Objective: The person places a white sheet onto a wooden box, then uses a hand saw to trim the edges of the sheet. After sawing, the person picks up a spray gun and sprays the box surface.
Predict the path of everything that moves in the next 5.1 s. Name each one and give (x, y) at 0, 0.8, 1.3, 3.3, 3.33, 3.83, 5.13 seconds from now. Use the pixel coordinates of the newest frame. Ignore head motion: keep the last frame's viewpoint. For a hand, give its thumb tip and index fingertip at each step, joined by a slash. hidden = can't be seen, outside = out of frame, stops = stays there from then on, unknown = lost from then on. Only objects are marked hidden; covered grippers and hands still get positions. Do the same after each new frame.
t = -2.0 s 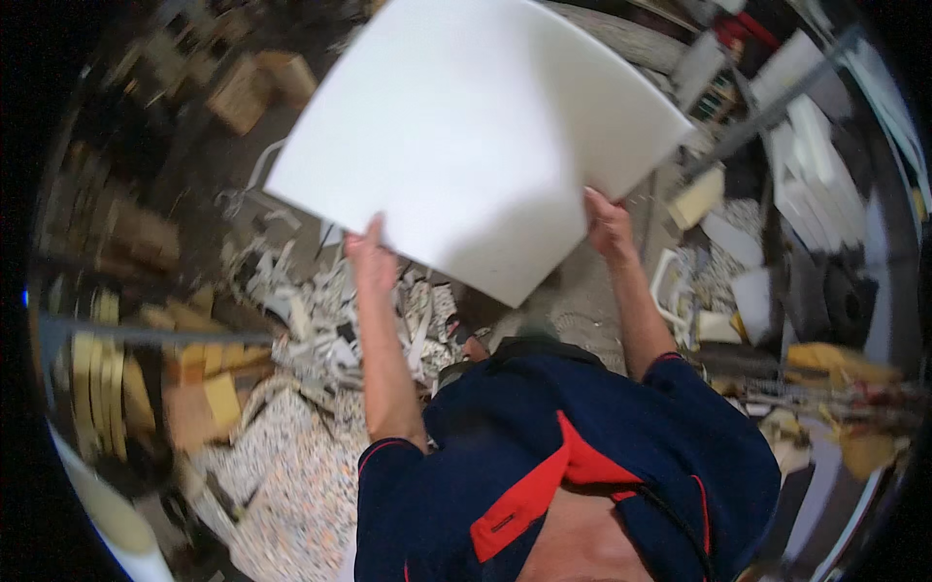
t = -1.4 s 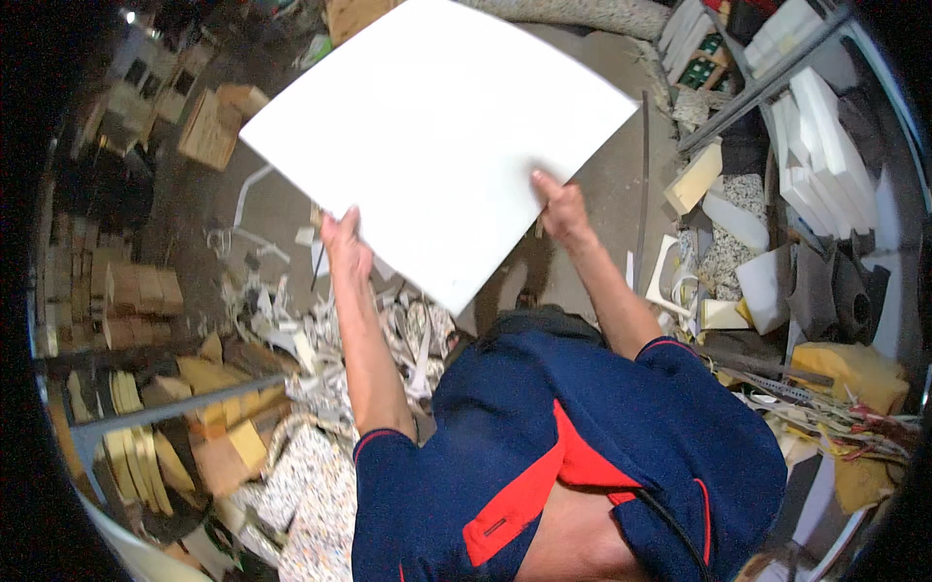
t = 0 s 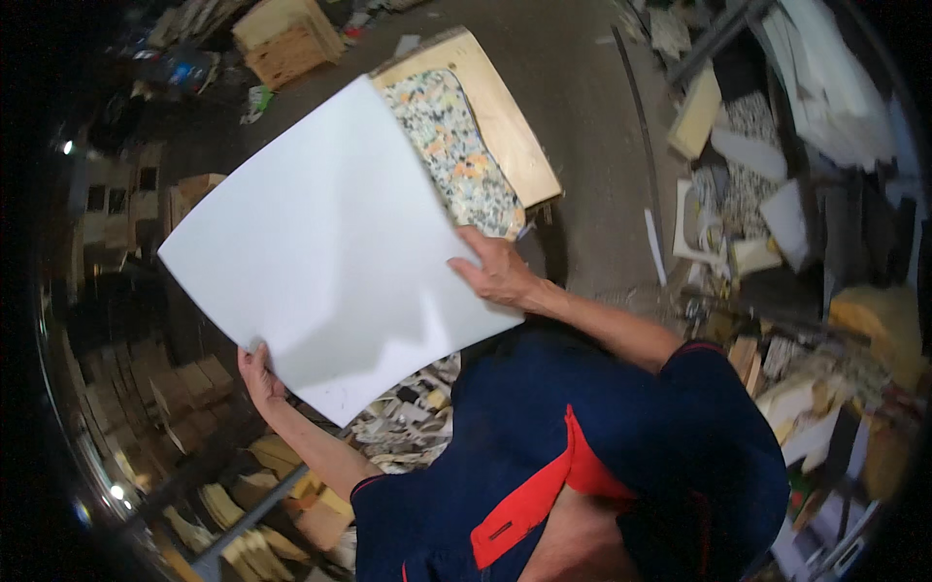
white foam sheet: (335, 247) (391, 167) (398, 173) (398, 180) (397, 178) (397, 180) (403, 202)
left hand: (263, 344)/(250, 328) (325, 230)/(320, 220) (330, 218)/(328, 215) (335, 225)/(328, 220) (335, 225)/(327, 219) (335, 225)/(328, 219) (331, 246)/(329, 242)
right hand: (453, 266)/(454, 236) (560, 187)/(562, 176) (554, 174)/(558, 166) (554, 163)/(557, 151) (552, 162)/(555, 150) (545, 161)/(550, 152) (542, 145)/(551, 137)

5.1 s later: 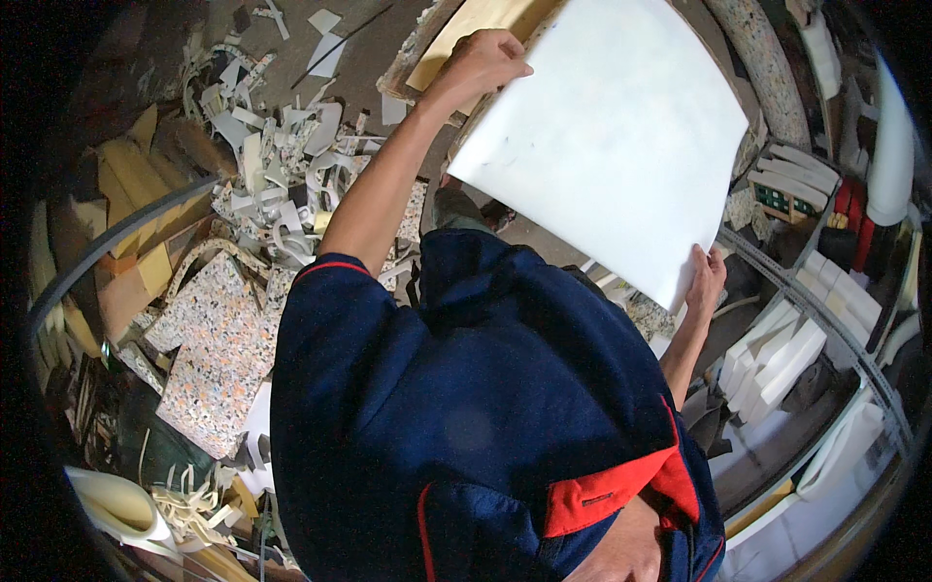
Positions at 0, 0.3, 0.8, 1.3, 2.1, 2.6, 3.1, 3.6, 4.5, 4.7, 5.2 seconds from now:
white foam sheet: (612, 138) (610, 135) (606, 157) (606, 148) (602, 135) (604, 140) (602, 154) (608, 176) (610, 214) (617, 214) (634, 228)
left hand: (528, 69)/(514, 54) (429, 114)/(429, 120) (451, 151)/(446, 150) (474, 159)/(461, 161) (469, 166)/(461, 177) (463, 159)/(456, 168) (459, 153)/(452, 160) (437, 153)/(436, 155) (472, 183)/(477, 158) (473, 153)/(484, 129) (512, 199)/(534, 164)
right hand: (696, 246)/(698, 242) (696, 240)/(694, 235) (695, 231)/(691, 227) (692, 233)/(688, 230) (683, 243)/(681, 234) (680, 241)/(680, 232) (679, 238)/(679, 232) (677, 240)/(676, 232) (643, 272)/(627, 250) (622, 241)/(607, 233) (650, 259)/(639, 247)

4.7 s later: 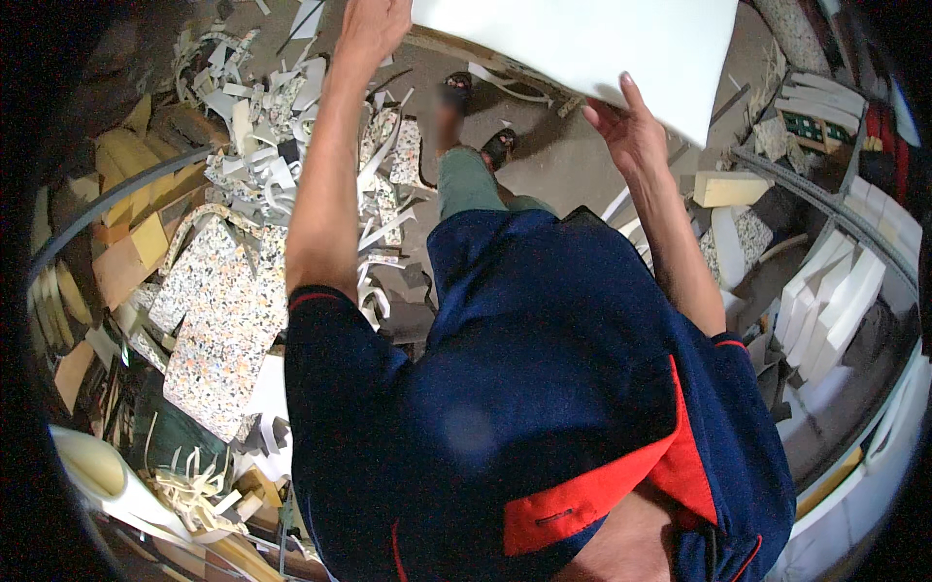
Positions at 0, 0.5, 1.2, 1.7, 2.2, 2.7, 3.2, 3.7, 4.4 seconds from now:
white foam sheet: (604, 36) (627, 36) (607, 52) (608, 60) (609, 69) (576, 45) outside outside outside
left hand: outside (462, 34)/outside (540, 61)/(553, 24) outside (526, 15)/outside (516, 14)/outside (517, 26)/outside (482, 12)/outside (417, 8)/(395, 4)
right hand: (625, 81)/(609, 87) (662, 73)/(646, 70) (623, 104)/(617, 105) (623, 103)/(614, 105) (614, 100)/(606, 102) (666, 113)/(648, 114) (662, 132)/(659, 131) (676, 137)/(678, 136) outside

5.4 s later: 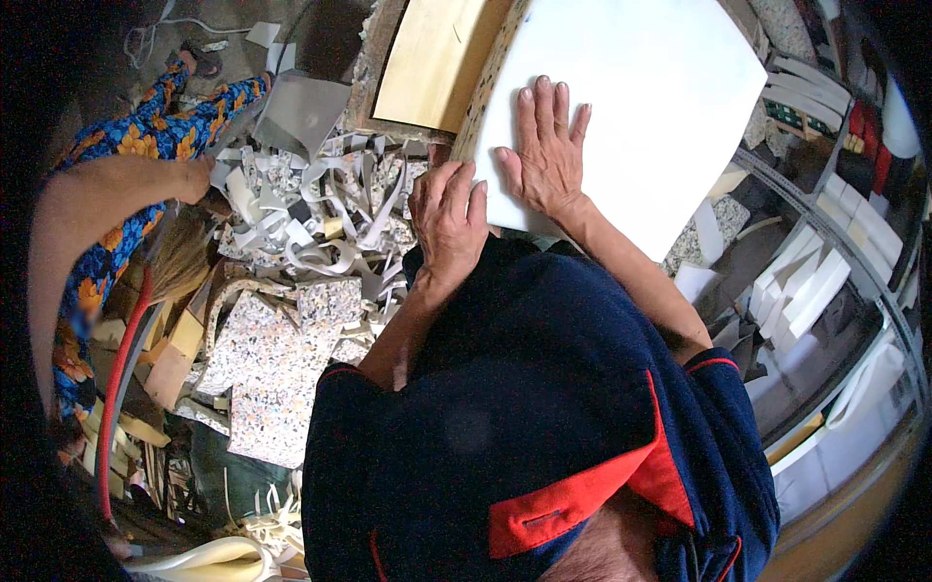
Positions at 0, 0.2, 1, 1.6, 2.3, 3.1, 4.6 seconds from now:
white foam sheet: (626, 109) (623, 117) (640, 73) (620, 74) (615, 73) (609, 87) (617, 88)
left hand: (479, 186)/(471, 166) (473, 184)/(465, 167) outside outside outside outside (605, 118)/(568, 77)
right hand: (492, 151)/(522, 92) (486, 149)/(510, 92) (518, 39)/outside (494, 60)/(547, 13) (494, 55)/(539, 8) (489, 29)/outside (743, 86)/(729, 86)

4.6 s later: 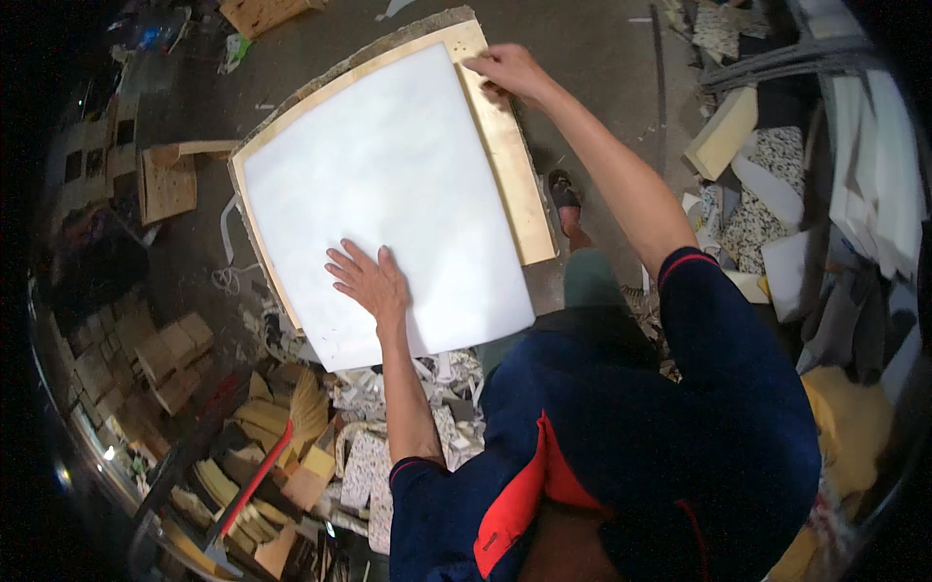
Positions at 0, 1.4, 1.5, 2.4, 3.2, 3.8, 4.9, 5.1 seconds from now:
white foam sheet: (386, 211) (384, 215) (387, 210) (407, 239) (393, 241) (390, 224) stops
left hand: (379, 250)/(338, 249) (379, 248)/(343, 254) (378, 242)/(341, 247) (394, 248)/(356, 251) (384, 304)/(349, 319) (412, 281)/(368, 290) (317, 214)/(285, 223) (323, 202)/(293, 200)
right hand: (464, 68)/(474, 78) (307, 228)/(283, 199) (282, 204)/(267, 173) (484, 312)/(454, 272) (446, 239)/(419, 199) (374, 229)/(344, 184) (415, 165)/(405, 116) (371, 224)/(349, 186)

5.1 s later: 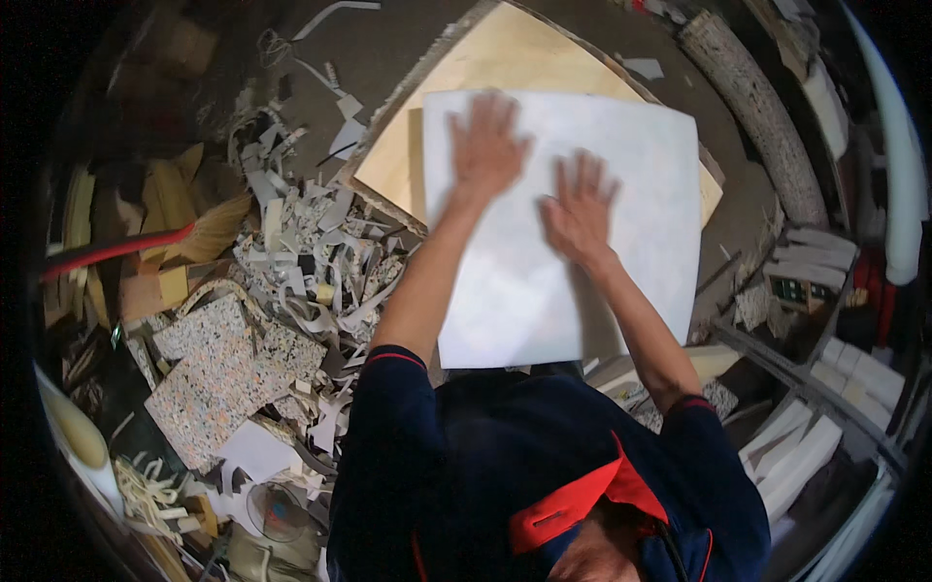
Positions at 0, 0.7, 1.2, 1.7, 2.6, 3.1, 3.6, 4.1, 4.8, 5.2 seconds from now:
white foam sheet: (561, 226) (562, 217) (572, 220) (550, 226) (544, 216) (577, 230) (612, 202) (664, 116) (457, 171) (681, 89)
wooden seat base with speckled foam: hidden hidden hidden hidden hidden hidden (614, 256) (615, 215) (487, 256) (628, 200)
right hand: (543, 201)/(566, 161) (637, 207)/(677, 202) (488, 313)/(509, 270) (500, 336)/(517, 285) (646, 228)/(679, 212) (716, 316)/(689, 288) (766, 253)/(732, 196) (836, 332)/(812, 276) (154, 147)/(342, 133) (920, 318)/(909, 296)

